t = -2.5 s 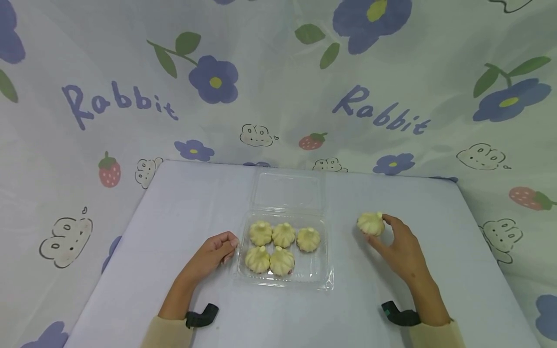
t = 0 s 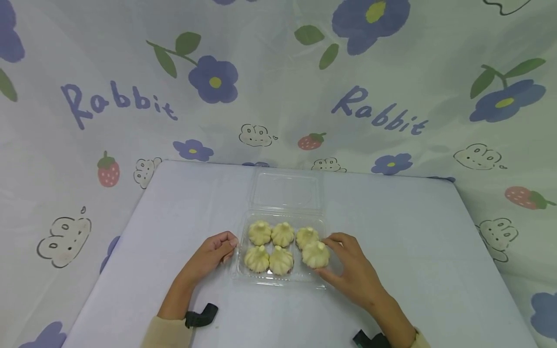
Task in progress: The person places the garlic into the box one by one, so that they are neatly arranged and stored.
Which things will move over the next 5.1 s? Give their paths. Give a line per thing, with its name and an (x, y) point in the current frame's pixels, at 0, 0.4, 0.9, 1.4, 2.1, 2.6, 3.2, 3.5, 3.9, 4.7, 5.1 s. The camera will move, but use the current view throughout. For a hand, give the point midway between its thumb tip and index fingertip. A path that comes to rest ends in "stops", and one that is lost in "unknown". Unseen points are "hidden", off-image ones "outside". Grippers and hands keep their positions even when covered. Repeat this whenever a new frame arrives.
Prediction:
garlic bulb: (315, 254) (310, 258) (307, 262) stops
right hand: (315, 261) (308, 263) (304, 267) (303, 267) (304, 267) (306, 266) (309, 265) (318, 252) (327, 232) (340, 196) (339, 192)

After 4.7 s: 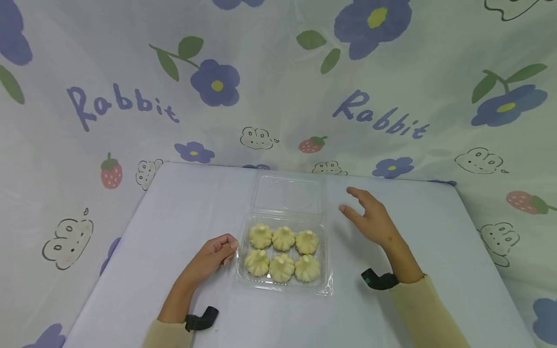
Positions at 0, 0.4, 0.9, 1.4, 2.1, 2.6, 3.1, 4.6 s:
left hand: (230, 252) (230, 253) (230, 251) (230, 252) (231, 250) (235, 216) (244, 191) (246, 192)
right hand: (341, 199) (340, 195) (331, 198) (323, 199) stops

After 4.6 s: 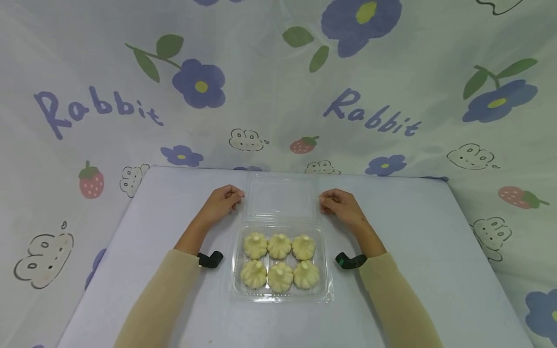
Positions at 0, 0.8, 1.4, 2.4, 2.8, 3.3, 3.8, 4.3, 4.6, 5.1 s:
clear plastic clamshell box: (281, 251) (282, 254) (282, 257) (283, 266) (282, 267) (282, 271) stops
left hand: (236, 196) (233, 194) (228, 206) (225, 238) (225, 245) (227, 252) (229, 257) (229, 258) (229, 260) (228, 267)
right hand: (317, 199) (321, 198) (327, 208) (334, 238) (337, 244) (331, 257) (330, 261) (329, 266) (329, 269) (330, 273)

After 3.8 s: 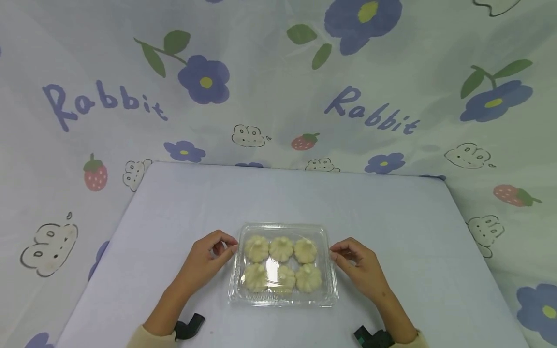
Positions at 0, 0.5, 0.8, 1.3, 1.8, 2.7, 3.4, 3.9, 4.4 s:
left hand: (230, 251) (231, 251) (230, 254) (230, 260) (229, 263) (230, 262) (226, 264) (224, 281) (227, 282)
right hand: (329, 256) (328, 260) (329, 263) (329, 267) (331, 274) (332, 308) stops

